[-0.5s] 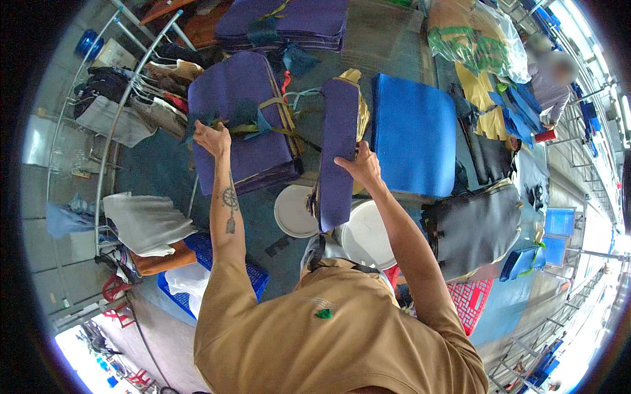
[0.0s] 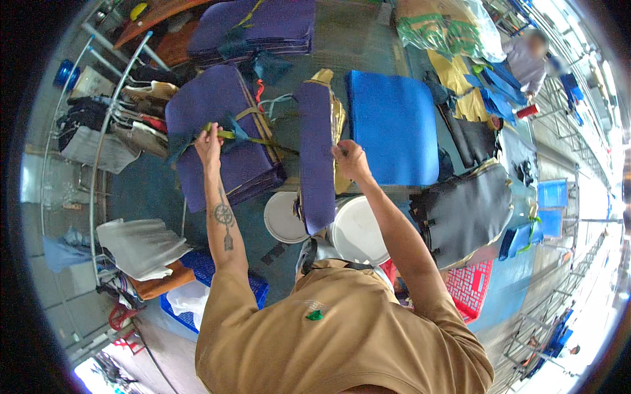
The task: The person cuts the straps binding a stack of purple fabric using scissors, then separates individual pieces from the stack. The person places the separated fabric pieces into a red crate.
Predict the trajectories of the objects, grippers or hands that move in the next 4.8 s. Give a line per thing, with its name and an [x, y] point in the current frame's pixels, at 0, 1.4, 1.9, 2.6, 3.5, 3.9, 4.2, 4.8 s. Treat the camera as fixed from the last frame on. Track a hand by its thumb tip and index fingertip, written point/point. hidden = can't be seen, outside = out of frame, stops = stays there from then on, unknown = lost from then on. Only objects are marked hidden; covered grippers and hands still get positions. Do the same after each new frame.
olive green fabric strap: [242, 139] [353, 143] [339, 138] [319, 137] [310, 149] [311, 153] [304, 143] [311, 147]
left hand: [213, 125]/[219, 127] [297, 115]/[304, 116] [281, 120]/[289, 120] [333, 140]/[322, 153] [314, 148]/[312, 146] [306, 150]/[314, 146] [312, 142]/[313, 139] [300, 148]/[295, 148]
right hand: [333, 148]/[341, 145] [373, 126]/[376, 123] [351, 106]/[357, 106] [308, 126]/[303, 95] [332, 144]/[332, 142] [318, 141]/[313, 142] [322, 136]/[324, 136] [340, 146]/[348, 148]

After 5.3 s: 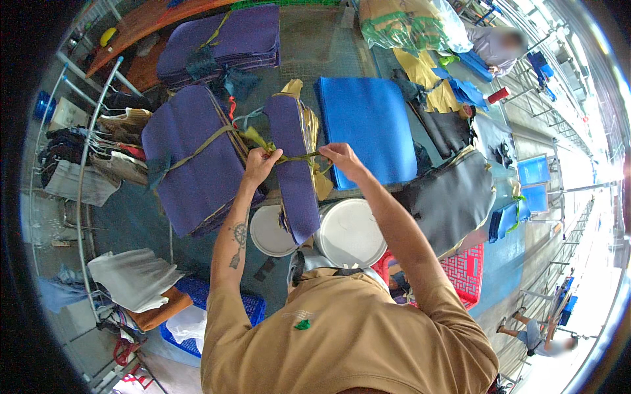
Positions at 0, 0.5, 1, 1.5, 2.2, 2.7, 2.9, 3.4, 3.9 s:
olive green fabric strap: [288, 159] [273, 154] [300, 131] [303, 136] [309, 161] [290, 152] [290, 150] [293, 152] [303, 143]
left hand: [281, 153]/[274, 160] [278, 154]/[272, 161] [300, 140]/[290, 142] [295, 153]/[297, 153] [300, 161]/[300, 162] [298, 155]/[294, 168] [298, 156]/[297, 164] [302, 151]/[296, 162] [295, 161]/[297, 151]
right hand: [320, 149]/[319, 156] [297, 152]/[308, 148] [292, 159]/[299, 152] [298, 145]/[301, 151] [284, 151]/[290, 156] [304, 161]/[300, 154] [307, 158]/[307, 154] [299, 162]/[305, 155] [303, 157]/[305, 157]

